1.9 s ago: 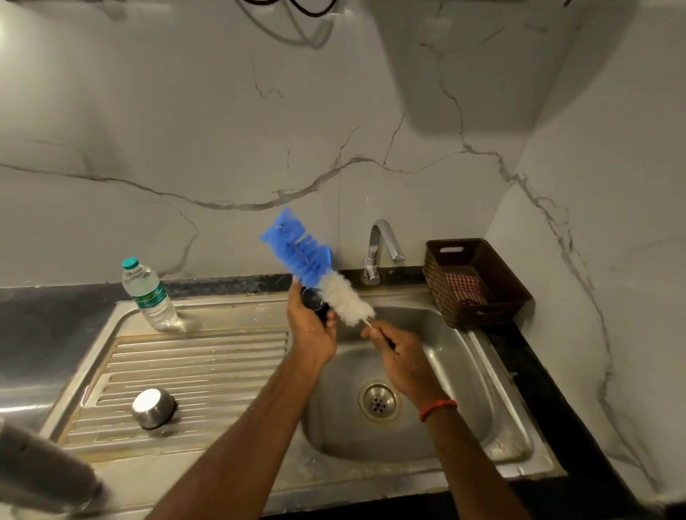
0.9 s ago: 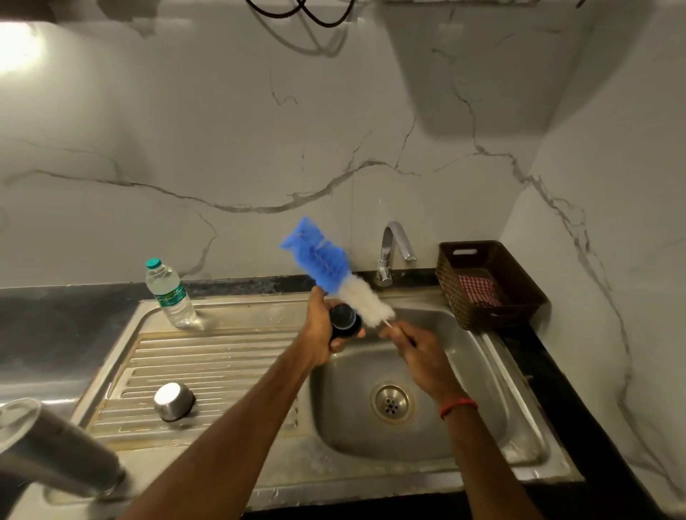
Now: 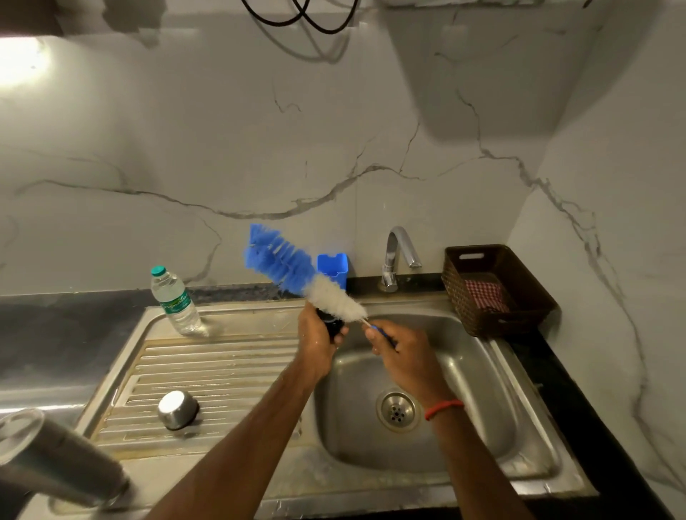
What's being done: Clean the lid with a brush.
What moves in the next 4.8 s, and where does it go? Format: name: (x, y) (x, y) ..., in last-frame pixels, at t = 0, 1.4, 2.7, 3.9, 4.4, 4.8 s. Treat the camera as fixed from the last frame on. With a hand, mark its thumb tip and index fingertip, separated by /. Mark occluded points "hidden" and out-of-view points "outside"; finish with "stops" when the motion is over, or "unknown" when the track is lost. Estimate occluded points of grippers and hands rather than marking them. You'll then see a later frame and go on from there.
blue and white bottle brush: (334, 299) (349, 301) (368, 319) (358, 319) (355, 294) (365, 284)
black flask lid: (331, 324) (344, 330) (328, 310) (322, 321) (343, 321) (357, 324)
left hand: (318, 297)/(339, 302) (326, 302)/(346, 306) (321, 290)/(332, 294) (310, 293)/(326, 311) (328, 288)/(352, 304) (341, 292)/(359, 304)
right hand: (371, 329)/(364, 333) (386, 333)/(376, 347) (394, 352)/(390, 364) (388, 345)/(387, 365) (384, 328)/(376, 342) (389, 325)/(379, 334)

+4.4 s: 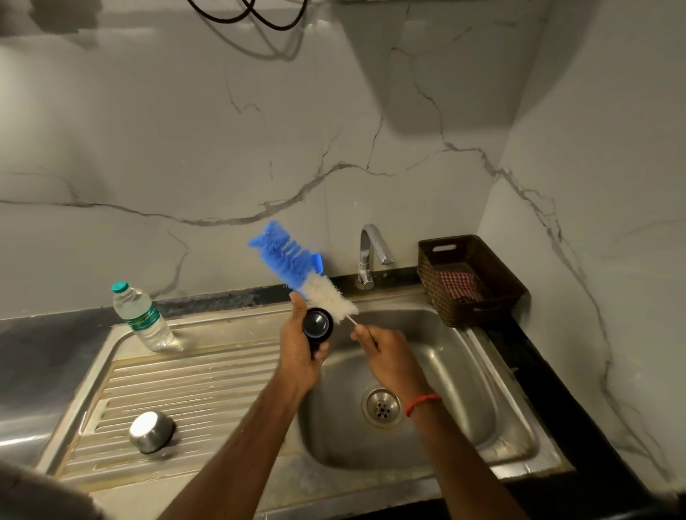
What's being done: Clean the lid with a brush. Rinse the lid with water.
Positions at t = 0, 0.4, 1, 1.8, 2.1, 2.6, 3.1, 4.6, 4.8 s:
blue and white bottle brush: (328, 296) (337, 285) (334, 300) (322, 304) (322, 314) (341, 302) (317, 279) (299, 247) (299, 247)
black flask lid: (317, 325) (331, 326) (325, 331) (300, 323) (283, 320) (279, 310) (282, 307) (306, 309) (330, 312)
left hand: (299, 292)/(326, 306) (313, 296)/(333, 306) (313, 305)/(329, 308) (282, 297)/(304, 303) (271, 299)/(292, 305) (267, 289)/(281, 298) (275, 287)/(284, 292) (304, 292)/(314, 302) (325, 296)/(335, 308)
right hand: (359, 328)/(353, 342) (364, 325)/(355, 335) (370, 333)/(358, 342) (358, 337)/(349, 348) (350, 344)/(341, 356) (363, 335)/(351, 335) (330, 295)/(325, 282) (318, 307)/(316, 281) (326, 336)/(325, 298)

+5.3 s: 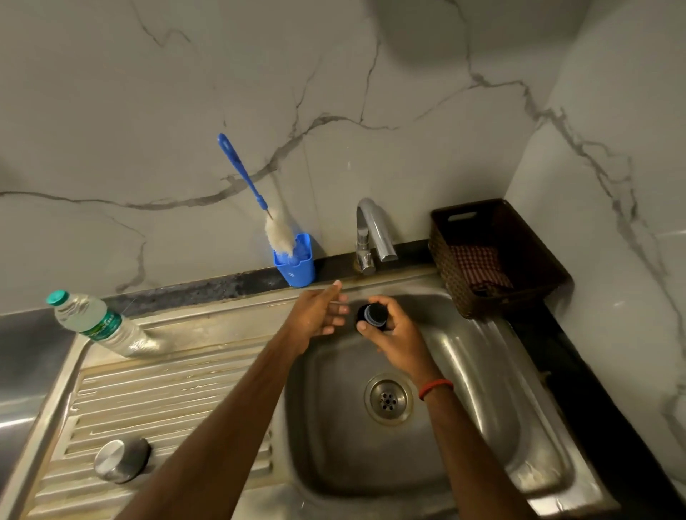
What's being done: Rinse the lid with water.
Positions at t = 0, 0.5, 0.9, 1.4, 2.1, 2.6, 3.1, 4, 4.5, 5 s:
black flask lid: (373, 316) (388, 302) (387, 302) (385, 304) (389, 313) (389, 320) (383, 325) (377, 323) (377, 313) (391, 329)
left hand: (337, 281)/(346, 301) (375, 265)/(369, 270) (370, 258)/(363, 263) (362, 253)/(365, 274) (356, 303)/(370, 315) (366, 313)/(373, 310) (363, 311)/(369, 311) (372, 311)/(374, 308) (365, 306)/(384, 326) (357, 272)/(362, 275)
right hand: (359, 326)/(367, 304) (380, 310)/(387, 291) (378, 312)/(388, 290) (383, 316)/(388, 289) (382, 326)/(386, 304) (398, 323)/(392, 309) (393, 314)/(385, 309) (382, 307)/(373, 313) (365, 322)/(367, 297) (377, 345)/(376, 321)

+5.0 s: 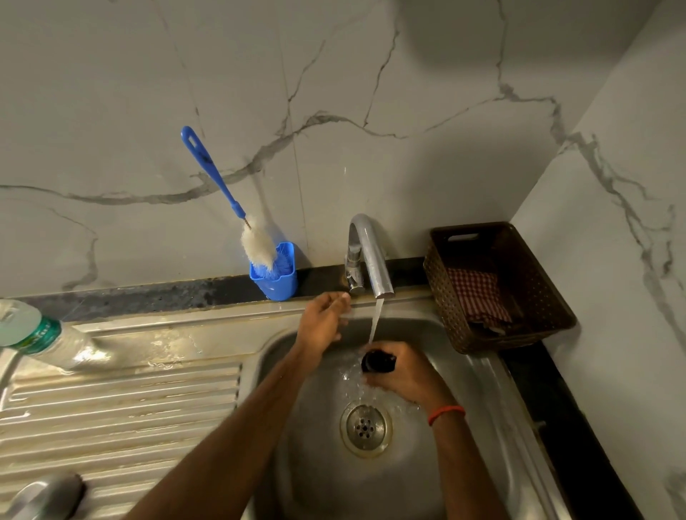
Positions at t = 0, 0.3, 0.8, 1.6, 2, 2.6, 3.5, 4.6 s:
black flask lid: (377, 362) (365, 355) (367, 353) (365, 383) (364, 378) (370, 422) (365, 459) (358, 433)
left hand: (344, 295)/(350, 298) (349, 287)/(348, 276) (362, 301)/(357, 280) (362, 344)/(367, 347) (360, 362)/(370, 365) (335, 398)/(354, 401) (364, 437)/(364, 424) (350, 417)/(368, 406)
right hand: (360, 381)/(361, 352) (352, 373)/(352, 342) (363, 359)/(357, 341) (363, 372)/(366, 364) (371, 366)/(371, 353) (345, 451)/(361, 401) (336, 476)/(365, 421) (333, 455)/(361, 397)

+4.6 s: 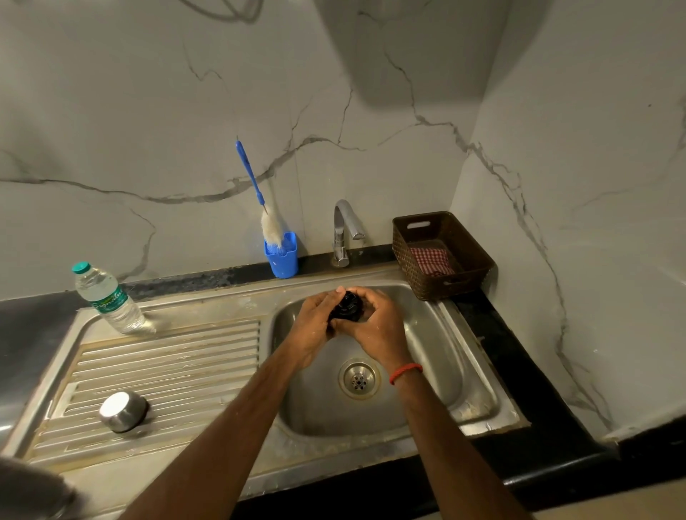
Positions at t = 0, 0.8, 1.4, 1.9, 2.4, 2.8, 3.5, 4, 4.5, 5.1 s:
black flask lid: (347, 308) (345, 300) (357, 329) (357, 320) (353, 309) (355, 311) (297, 307) (287, 328) (126, 403) (80, 486)
left hand: (341, 290)/(352, 296) (341, 283)/(346, 289) (328, 285)/(333, 292) (334, 293)/(339, 298) (349, 305)/(346, 299) (326, 292)/(329, 295) (283, 297)/(287, 301) (239, 325)/(242, 329) (137, 348)/(140, 351) (86, 357)/(99, 364)
right hand: (332, 321)/(348, 289) (329, 314)/(340, 283) (344, 345)/(350, 319) (342, 330)/(357, 304) (341, 325)/(347, 289) (345, 334)/(354, 311) (283, 324)/(297, 289) (284, 346)/(286, 317) (122, 434)/(125, 396) (86, 519)/(86, 467)

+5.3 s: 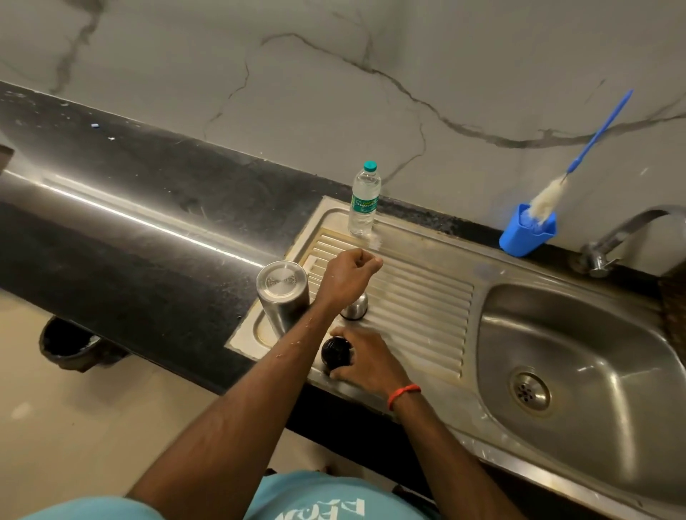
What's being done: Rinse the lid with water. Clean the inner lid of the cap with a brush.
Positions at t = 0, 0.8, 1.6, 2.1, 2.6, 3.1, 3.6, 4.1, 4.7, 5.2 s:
blue and white bottle brush: (549, 197) (549, 197) (549, 197) (549, 197) (543, 201) (580, 171) (652, 169) (649, 260) outside (671, 299)
black flask lid: (337, 353) hidden (323, 348) stops
steel flask cap: (356, 307) (391, 304) (546, 271) (534, 220) (523, 219) (516, 224) (522, 260) (557, 300) (585, 309) (591, 299)
left hand: (381, 260)/(377, 267) (400, 308)/(404, 294) (554, 272)/(563, 246) (543, 237)/(530, 209) (531, 234)/(518, 209) (522, 241)/(512, 212) (527, 287)/(518, 243) (559, 332)/(567, 285) (589, 343)/(595, 296) (591, 334)/(606, 289)
right hand: (331, 378)/(331, 332) (407, 351)/(411, 335) (549, 289)/(547, 289) (553, 224)/(555, 219) (577, 145)/(573, 153) (649, 106)/(631, 119) outside outside outside outside

